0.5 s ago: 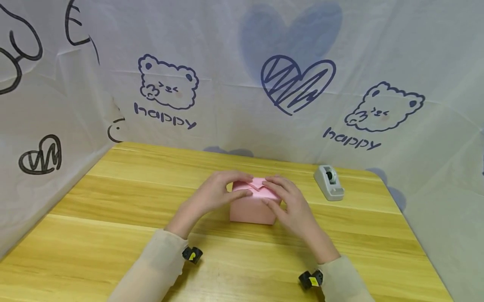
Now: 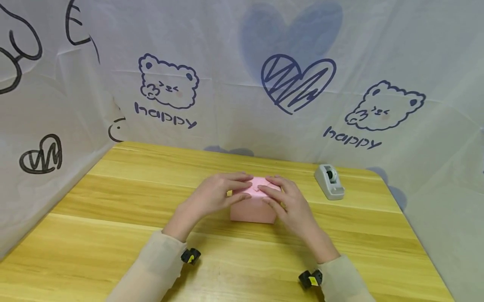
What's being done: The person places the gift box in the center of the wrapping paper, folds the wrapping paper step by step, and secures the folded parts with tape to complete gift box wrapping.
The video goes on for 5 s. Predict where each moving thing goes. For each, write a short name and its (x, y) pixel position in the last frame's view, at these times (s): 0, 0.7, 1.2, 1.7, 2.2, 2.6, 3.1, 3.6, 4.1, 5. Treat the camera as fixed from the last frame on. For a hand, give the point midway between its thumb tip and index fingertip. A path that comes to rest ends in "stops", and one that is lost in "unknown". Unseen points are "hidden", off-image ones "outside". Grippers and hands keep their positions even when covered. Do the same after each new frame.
piece of clear tape: hidden hidden hidden hidden hidden hidden hidden (338, 189) (339, 200) (338, 202)
right hand: (259, 191) (260, 193) (260, 194) (305, 169) (332, 183) (330, 184) (331, 187) (334, 193) (334, 202) (333, 203)

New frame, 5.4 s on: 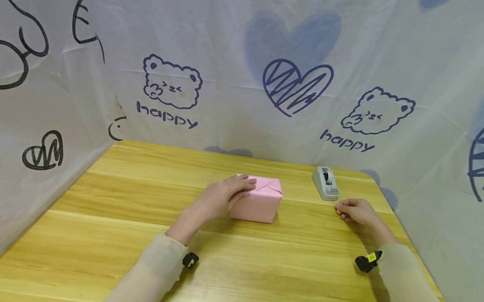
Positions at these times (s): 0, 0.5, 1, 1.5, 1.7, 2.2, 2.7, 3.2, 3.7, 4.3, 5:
piece of clear tape: (335, 205) (311, 196) (279, 188) (256, 187) stops
left hand: (250, 189) (251, 186) (250, 185) (249, 184) (250, 184) (251, 188) (251, 190) (250, 189) (250, 188) (250, 184) (239, 178)
right hand: (330, 204) (309, 196) (279, 189) (256, 192) (255, 196) (255, 197) (255, 200) (259, 203) (255, 192) (262, 184) (271, 179)

